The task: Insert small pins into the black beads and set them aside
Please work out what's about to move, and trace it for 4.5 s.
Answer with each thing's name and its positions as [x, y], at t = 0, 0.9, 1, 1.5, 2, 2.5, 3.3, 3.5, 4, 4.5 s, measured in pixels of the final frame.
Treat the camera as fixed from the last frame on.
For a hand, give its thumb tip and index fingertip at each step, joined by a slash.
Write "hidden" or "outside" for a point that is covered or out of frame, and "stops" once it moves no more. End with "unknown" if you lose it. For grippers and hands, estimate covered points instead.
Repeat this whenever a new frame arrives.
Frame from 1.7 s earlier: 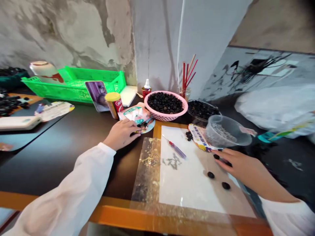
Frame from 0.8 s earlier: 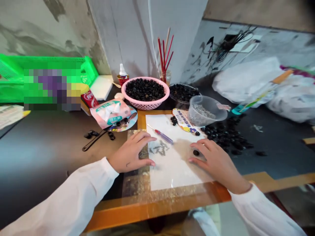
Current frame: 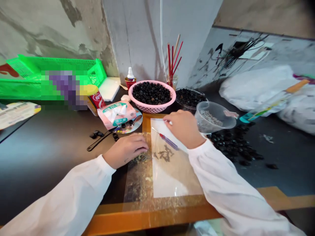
small black bead cap: hidden [157, 136] [154, 139] [151, 142] [149, 141] [151, 138] [151, 138] [152, 138] [151, 140] [150, 140]
black bead: hidden hidden hidden hidden hidden hidden [132, 129] [141, 136] [145, 140] [147, 141]
left hand: [147, 150]/[148, 152] [146, 139]/[145, 134] [147, 140]/[146, 138] [145, 142]/[145, 142] [146, 142]/[146, 143] [138, 133]/[136, 132] [136, 132]/[132, 128] [144, 140]/[142, 135] [145, 144]/[147, 137] [145, 143]/[150, 137]
right hand: [166, 122]/[165, 123] [158, 138]/[159, 124] [154, 142]/[155, 127] [152, 144]/[148, 126] [148, 145]/[152, 136] [151, 141]/[155, 134] [150, 142]/[155, 135] [149, 142]/[156, 135] [147, 145]/[153, 138] [148, 144]/[153, 137]

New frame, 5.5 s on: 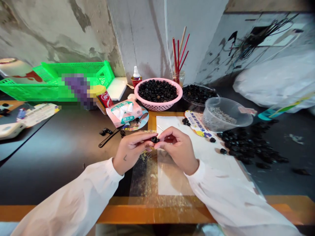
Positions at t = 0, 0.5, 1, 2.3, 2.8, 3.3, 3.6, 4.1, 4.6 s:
small black bead cap: [157, 140] [154, 140] [154, 144] [173, 144] [220, 147] [216, 147] [213, 148] [205, 148] [205, 148]
black bead: [154, 140] [152, 140] [153, 144] [172, 144] [220, 147] [216, 147] [213, 148] [205, 148] [205, 148]
small black bead cap: hidden hidden hidden hidden hidden hidden [185, 126] [167, 134] [166, 136]
left hand: [154, 142]/[158, 135] [154, 143]/[158, 135] [155, 147]/[160, 141] [141, 139]/[149, 135] [139, 123]/[140, 117] [139, 123]/[141, 120] [140, 125]/[143, 121] [148, 130]/[150, 131] [152, 131]/[150, 134]
right hand: [151, 144]/[160, 142] [152, 144]/[160, 145] [149, 153]/[152, 150] [164, 146]/[172, 147] [209, 146]/[205, 137] [183, 126]/[182, 125] [178, 127]/[178, 127] [165, 138]/[166, 130] [164, 140]/[164, 131]

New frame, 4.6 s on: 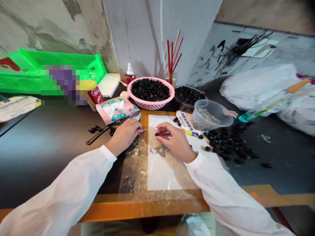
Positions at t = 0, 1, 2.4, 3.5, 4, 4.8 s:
small black bead cap: [157, 134] [153, 138] [155, 133] [153, 137] stops
black bead: hidden hidden [139, 136] [144, 135] [147, 139] [148, 137]
left hand: [143, 129]/[142, 133] [148, 140]/[146, 142] [146, 137]/[148, 130] [146, 137]/[151, 132] [147, 140]/[154, 136] [149, 140]/[153, 135]
right hand: [155, 138]/[155, 130] [154, 142]/[147, 133] [156, 133]/[156, 131] [152, 140]/[152, 136] stops

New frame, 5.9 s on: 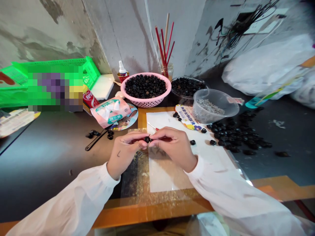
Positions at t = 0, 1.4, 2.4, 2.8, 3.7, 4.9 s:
small black bead cap: [149, 140] [149, 139] [149, 145] [152, 146] [176, 142] hidden
black bead: [147, 140] [145, 138] [143, 146] [147, 148] [177, 144] hidden
left hand: [149, 141]/[148, 136] [149, 142]/[146, 134] [150, 145]/[150, 140] [148, 147]/[151, 142] [121, 130]/[128, 128] [120, 133]/[123, 132]
right hand: [149, 141]/[149, 139] [147, 142]/[151, 139] [148, 146]/[146, 148] [144, 151]/[147, 157] [172, 146]/[175, 144] [173, 118]/[171, 116]

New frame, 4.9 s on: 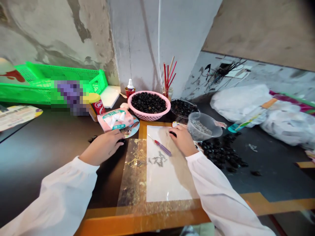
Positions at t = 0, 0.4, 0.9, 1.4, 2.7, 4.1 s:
left hand: [123, 141]/[125, 141] [130, 139]/[129, 135] [138, 141]/[135, 136] [151, 148]/[149, 155] [146, 147]/[143, 150] [145, 144]/[145, 144]
right hand: [171, 133]/[169, 131] [166, 135]/[165, 134] [169, 136]/[166, 138] [149, 148]/[148, 139] [165, 133]/[165, 132] [146, 150]/[153, 146]

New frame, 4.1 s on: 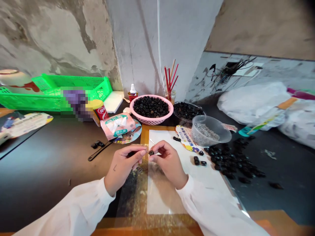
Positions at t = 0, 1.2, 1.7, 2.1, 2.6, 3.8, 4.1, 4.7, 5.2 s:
small black bead cap: [151, 153] [148, 152] [149, 151] [147, 155] [148, 156] [148, 158] [147, 157] [150, 154] [149, 155]
black bead: hidden hidden hidden [139, 146] [141, 153] [145, 158] [145, 157] [147, 153] [147, 153]
left hand: [145, 151]/[145, 150] [146, 152]/[147, 151] [142, 146]/[142, 143] [142, 145]/[144, 144] [144, 156]/[144, 149] [149, 163]/[148, 153] [148, 160]/[149, 152] [148, 154]/[150, 147] [147, 155]/[150, 148]
right hand: [145, 158]/[153, 152] [147, 154]/[150, 152] [149, 152]/[151, 151] [147, 156]/[150, 154] [144, 160]/[150, 155] [143, 163]/[150, 158] [143, 162]/[152, 160] [148, 157]/[152, 152] [149, 157]/[150, 156]

